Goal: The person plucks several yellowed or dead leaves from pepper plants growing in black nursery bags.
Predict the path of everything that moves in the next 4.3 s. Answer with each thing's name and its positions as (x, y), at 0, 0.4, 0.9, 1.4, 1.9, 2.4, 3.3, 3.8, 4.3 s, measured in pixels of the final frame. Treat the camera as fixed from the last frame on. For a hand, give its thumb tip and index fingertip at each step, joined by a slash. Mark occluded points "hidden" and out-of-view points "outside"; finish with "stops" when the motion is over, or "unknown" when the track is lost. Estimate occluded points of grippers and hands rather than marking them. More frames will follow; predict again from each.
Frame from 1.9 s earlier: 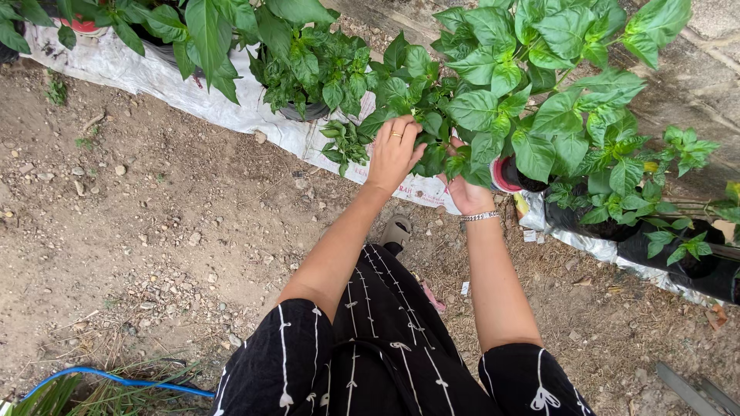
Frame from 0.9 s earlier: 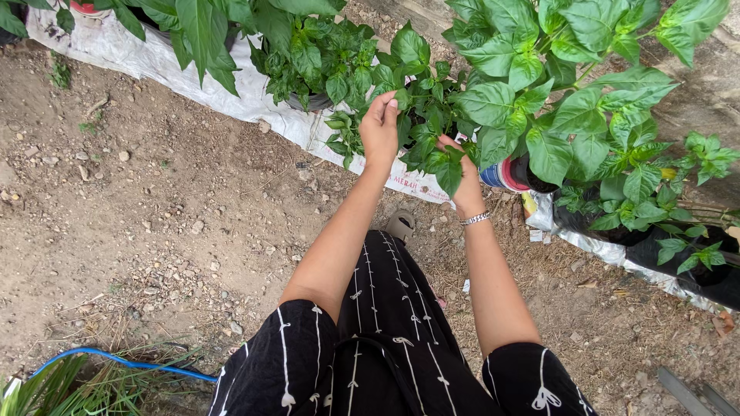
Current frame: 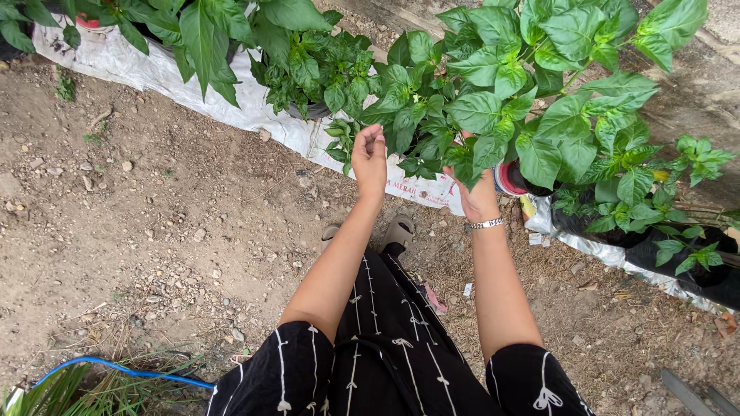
tall pepper plant in a black nursery bag: (474, 104) (476, 106) (478, 106) (482, 105) (523, 102) (550, 97) (546, 103) (536, 103) (534, 112)
left hand: (381, 135)/(379, 124) (389, 109)/(398, 84) (392, 90)/(395, 87) (395, 96)/(397, 90) (469, 173)/(470, 163) (504, 199)/(503, 179) (518, 81)/(508, 76) (484, 101)/(480, 96) (495, 96)/(493, 90)
right hand: (451, 163)/(463, 134) (466, 161)/(469, 141) (472, 158)/(470, 143) (466, 164)/(472, 145) (517, 173)/(522, 159) (554, 183)/(569, 149) (616, 129)/(642, 69) (593, 147)/(612, 100) (534, 166)/(522, 164)

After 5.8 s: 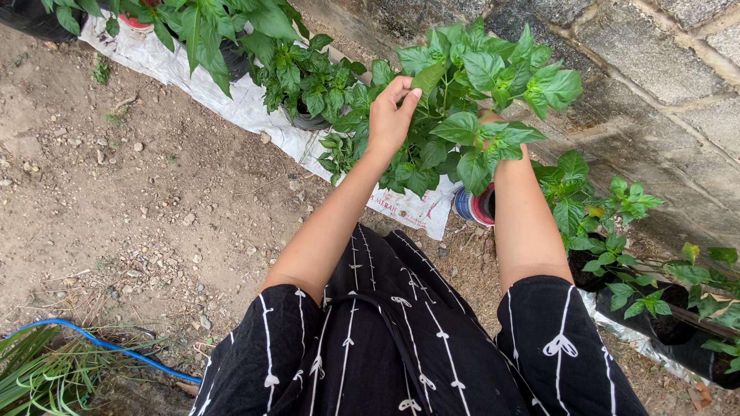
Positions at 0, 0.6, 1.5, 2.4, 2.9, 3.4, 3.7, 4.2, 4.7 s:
left hand: (419, 92)/(419, 88) (424, 91)/(424, 85) (376, 172)/(375, 168) (379, 194)/(381, 188) (374, 198)/(374, 193) (370, 198)/(373, 193) (369, 198)/(372, 193) (365, 199)/(371, 195) (367, 188)/(373, 183)
right hand: (463, 113)/(457, 119) (488, 135)/(469, 140) (376, 183)/(375, 185) (430, 143)/(435, 130) (459, 128)/(454, 122) (454, 133)/(447, 126) (448, 148)/(450, 137) (419, 169)/(420, 153) (400, 160)/(400, 149)

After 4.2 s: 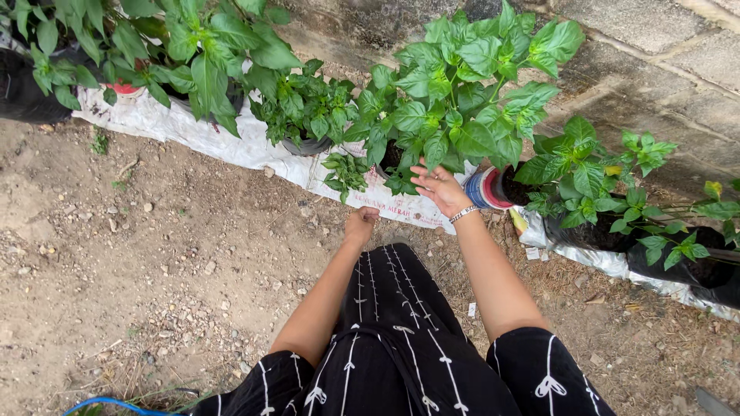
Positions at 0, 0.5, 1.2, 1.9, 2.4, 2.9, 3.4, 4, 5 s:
tall pepper plant in a black nursery bag: (449, 110) (449, 110) (449, 110) (428, 130) (422, 134) (421, 134) (420, 136) (407, 148) (412, 140)
left hand: (373, 218)/(378, 212) (373, 204)/(378, 198) (384, 158)/(385, 155) (389, 152)/(388, 144) (394, 153)/(388, 137) (394, 150)/(388, 133) (394, 148)/(388, 131) (373, 161)/(378, 157) (396, 148)/(391, 147)
right hand: (422, 179)/(420, 162) (401, 171)/(399, 160) (401, 178)/(400, 166) (408, 174)/(406, 161) (407, 174)/(403, 164) (405, 176)/(403, 169) (400, 177)/(399, 168) (395, 176)/(389, 170) (405, 179)/(403, 173)

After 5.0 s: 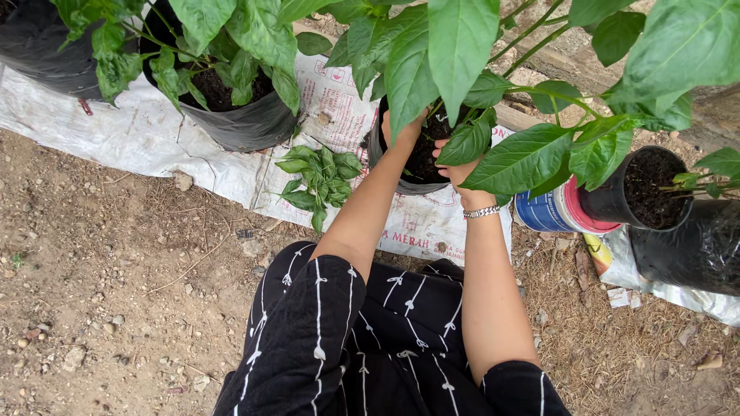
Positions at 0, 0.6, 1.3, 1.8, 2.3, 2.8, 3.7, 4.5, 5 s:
tall pepper plant in a black nursery bag: (457, 79) (464, 82) (466, 93) (462, 92) (459, 89) (458, 85) (452, 80) (469, 74) (471, 69)
left hand: (420, 103)/(411, 103) (420, 99)/(402, 78) (361, 157)/(360, 154) (426, 149)/(429, 147) (428, 141)/(423, 143) (423, 146)/(422, 146) (435, 186)/(437, 179) (427, 113)/(429, 108) (439, 48)/(445, 50)
right hand: (442, 154)/(437, 144) (438, 152)/(432, 144) (510, 152)/(509, 140) (461, 161)/(462, 148) (453, 147)/(456, 137) (440, 142)/(435, 133) (459, 149)/(465, 138) (548, 115)/(582, 90) (456, 137)/(461, 123)

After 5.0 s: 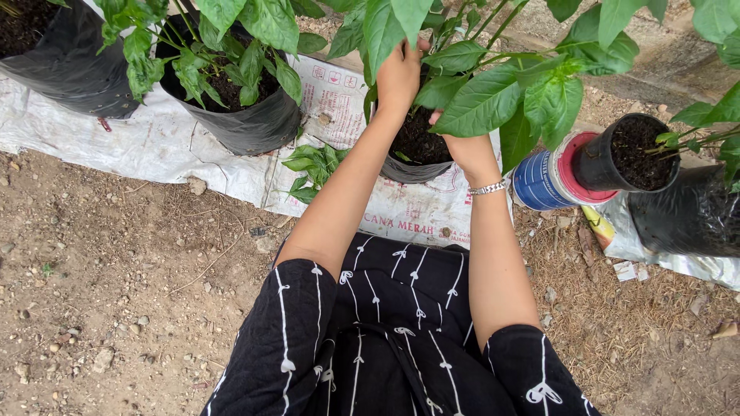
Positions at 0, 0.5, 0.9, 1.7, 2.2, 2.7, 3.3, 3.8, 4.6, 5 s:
tall pepper plant in a black nursery bag: (445, 58) (440, 53) (443, 59) (441, 61) (438, 61) (423, 67) (423, 67) (437, 67) (439, 69) (440, 76)
left hand: (414, 42)/(420, 43) (380, 37)/(379, 30) (411, 33)/(409, 23) (414, 28)/(416, 21) (416, 35)/(414, 19) (334, 122)/(340, 121) (344, 122)/(346, 110) (446, 131)/(444, 123) (478, 89)/(478, 57) (452, 86)/(453, 78)
right hand: (437, 122)/(440, 108) (477, 95)/(513, 54) (463, 100)/(499, 60) (469, 101)/(501, 66) (464, 105)/(490, 67) (369, 133)/(367, 126) (451, 91)/(440, 81) (507, 105)/(524, 68) (477, 148)/(461, 146) (475, 151)/(464, 140)

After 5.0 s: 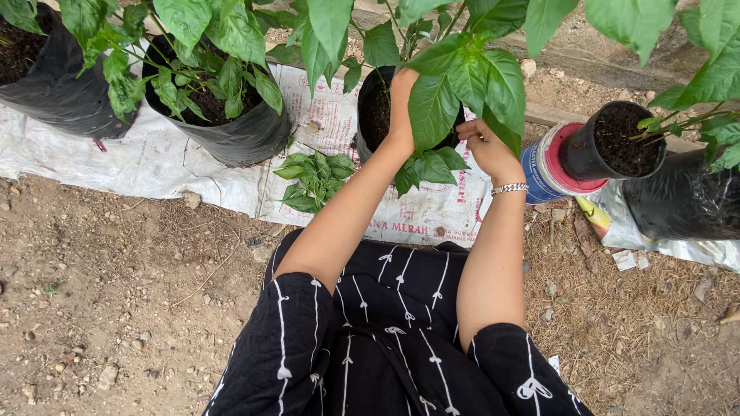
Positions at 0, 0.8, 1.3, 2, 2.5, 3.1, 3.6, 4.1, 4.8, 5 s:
left hand: (443, 77)/(443, 68) (449, 92)/(447, 72) (469, 104)/(464, 68) (467, 103)/(464, 66) (376, 77)/(381, 47) (443, 102)/(442, 100) (432, 99)/(436, 88) (442, 105)/(448, 94) (444, 110)/(449, 101) (445, 110)/(450, 100)
right hand: (472, 140)/(461, 130) (609, 117)/(603, 106) (509, 121)/(511, 97) (486, 116)/(490, 96) (487, 116)/(489, 102) (480, 117)/(483, 97) (510, 118)/(503, 102) (490, 127)/(491, 120) (471, 118)/(479, 112) (473, 118)/(480, 118)

